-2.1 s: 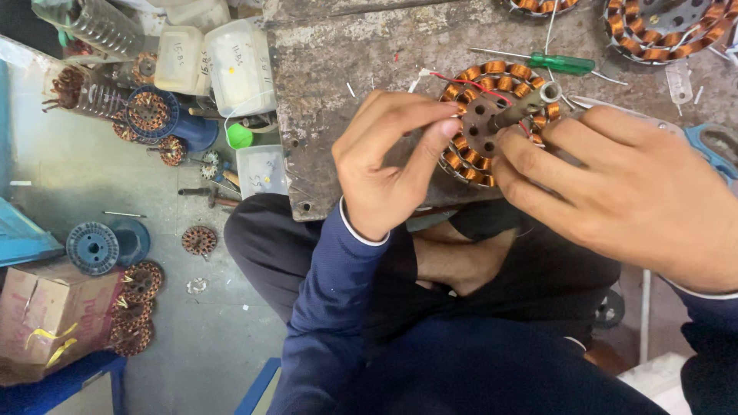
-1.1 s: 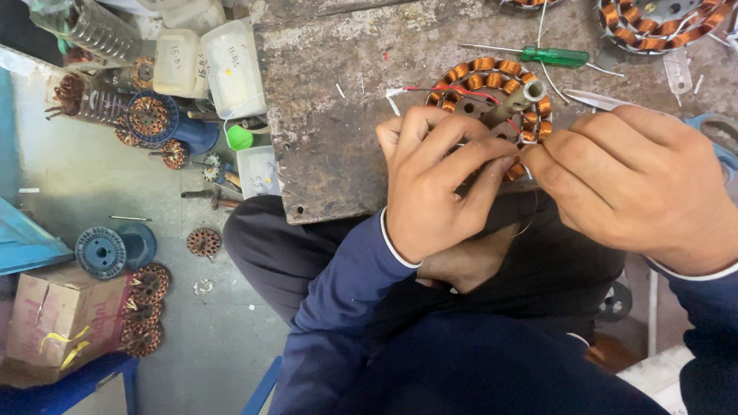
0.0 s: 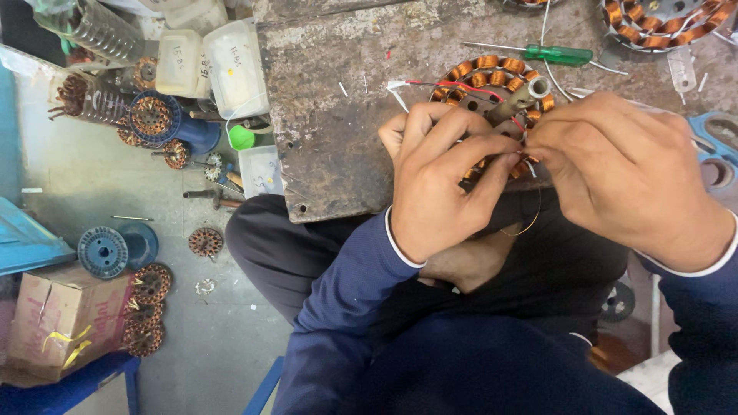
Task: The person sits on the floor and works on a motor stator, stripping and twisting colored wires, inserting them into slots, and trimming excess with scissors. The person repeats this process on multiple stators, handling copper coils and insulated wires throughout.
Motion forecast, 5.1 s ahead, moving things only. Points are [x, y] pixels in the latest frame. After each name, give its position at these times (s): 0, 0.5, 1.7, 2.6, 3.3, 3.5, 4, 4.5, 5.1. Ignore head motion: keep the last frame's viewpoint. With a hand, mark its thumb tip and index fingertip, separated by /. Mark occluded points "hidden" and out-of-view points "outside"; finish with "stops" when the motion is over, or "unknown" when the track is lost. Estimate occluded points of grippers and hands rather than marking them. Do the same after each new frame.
right hand: [540, 148]/[544, 135] [532, 149]/[542, 133] [563, 174]/[529, 154] [560, 172]/[542, 158] [542, 162]/[545, 151] [538, 170]/[541, 155] [540, 174]/[537, 162] [541, 156]/[542, 149] [536, 171]/[537, 159]

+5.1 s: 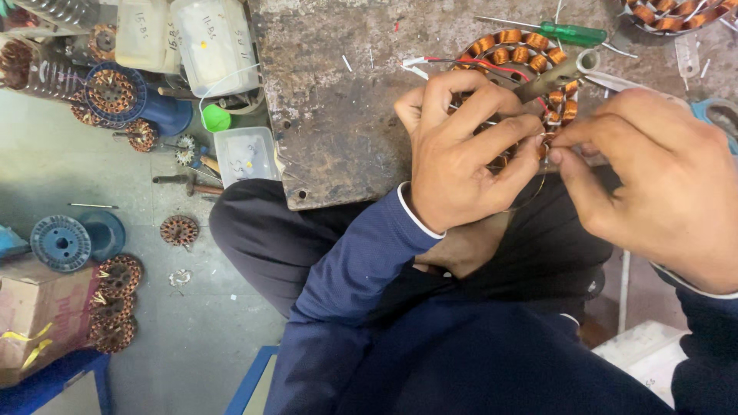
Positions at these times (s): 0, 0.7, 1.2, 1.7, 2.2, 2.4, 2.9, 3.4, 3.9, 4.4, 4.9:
right hand: [560, 147]/[565, 134] [561, 132]/[571, 119] [559, 140]/[566, 126] [557, 145]/[562, 132] [557, 145]/[562, 134] [561, 125]/[565, 111] [567, 118]/[568, 108] [563, 115]/[569, 108] [562, 116]/[566, 106] [564, 124]/[565, 112] [561, 136]/[566, 121]

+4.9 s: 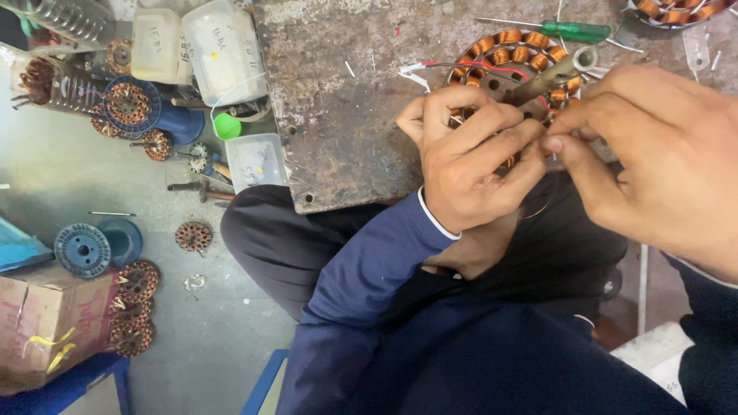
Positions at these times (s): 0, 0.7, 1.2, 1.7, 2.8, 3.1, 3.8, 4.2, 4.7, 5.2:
copper-wound stator with shaft and red and white leads: [513, 93] [524, 96] [527, 97] [520, 102] [526, 97] stops
blue-handled scissors: [677, 103] [685, 102] [722, 199] [596, 237] [679, 175] [672, 104] [706, 96] stops
left hand: [540, 146]/[538, 126] [549, 136]/[550, 124] [550, 141]/[557, 126] [544, 144]/[549, 131] [552, 141]/[556, 126] [553, 142]/[555, 127] [410, 84]/[395, 40] [432, 80]/[419, 31] [427, 76]/[421, 57] [435, 81]/[424, 66]
right hand: [558, 139]/[562, 124] [669, 146]/[696, 128] [688, 228]/[670, 206] [689, 280]/[606, 288] [671, 234]/[661, 221] [708, 149]/[724, 138] [637, 90]/[641, 69] [597, 85]/[587, 46] [607, 40]/[616, 8] [648, 103]/[677, 69]

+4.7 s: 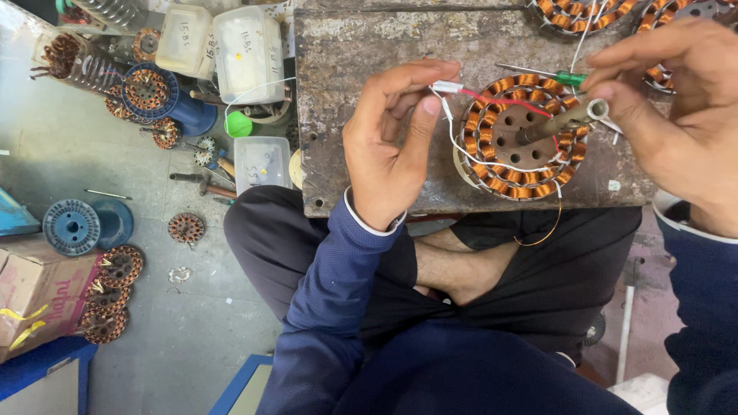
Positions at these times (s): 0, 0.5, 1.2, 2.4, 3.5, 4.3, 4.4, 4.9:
left hand: [433, 100]/[430, 82] [440, 105]/[432, 90] [516, 206]/[540, 182] [525, 167]/[547, 145] [546, 181]/[575, 160] [552, 189]/[575, 167] [555, 187]/[573, 166] [561, 184]/[575, 168]
right hand: [596, 90]/[606, 64] [627, 150]/[652, 122] [552, 207]/[558, 200] [594, 218]/[567, 187] [589, 161]/[601, 158] [588, 173]/[602, 165] [587, 171]/[602, 163] [597, 171]/[615, 160]

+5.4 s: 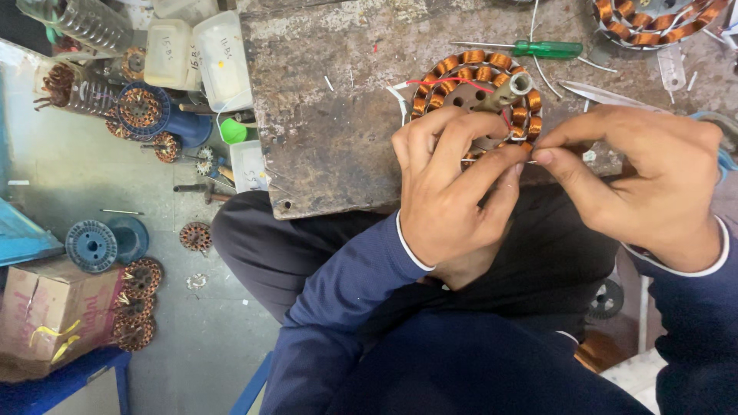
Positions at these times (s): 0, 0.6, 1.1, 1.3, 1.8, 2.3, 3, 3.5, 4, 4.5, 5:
right hand: [542, 149]/[555, 137] [540, 138]/[554, 127] [543, 167]/[534, 161] [544, 169]/[532, 161] [550, 185]/[539, 163] [563, 186]/[550, 162] [581, 174]/[552, 156] [579, 179]/[552, 159] [584, 174]/[553, 155] [581, 173]/[550, 155] [585, 181]/[550, 163]

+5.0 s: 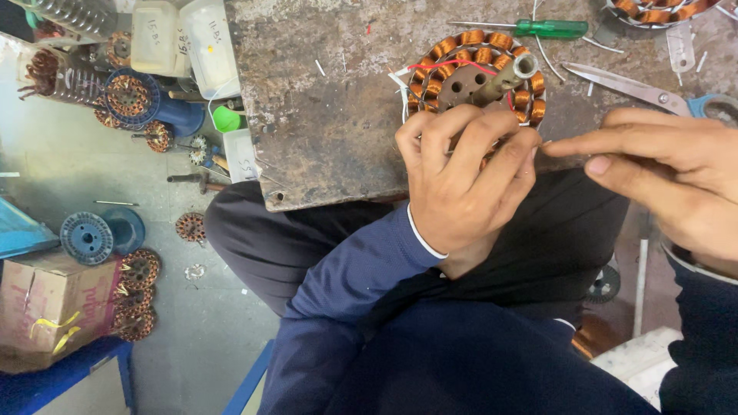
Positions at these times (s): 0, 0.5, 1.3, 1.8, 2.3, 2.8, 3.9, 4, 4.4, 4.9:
left hand: [527, 152]/[531, 133] [524, 154]/[532, 131] [532, 147]/[536, 136] [526, 150]/[534, 137] [524, 152]/[539, 137] [529, 150]/[540, 136] [533, 160]/[531, 149] stops
right hand: [593, 167]/[556, 148] [565, 164]/[567, 150] [554, 166]/[560, 149] [551, 144]/[557, 131] [556, 143]/[562, 131] [555, 149]/[563, 138] [548, 172]/[554, 161] [553, 171]/[559, 157] [546, 167]/[551, 156] [557, 169]/[560, 157]

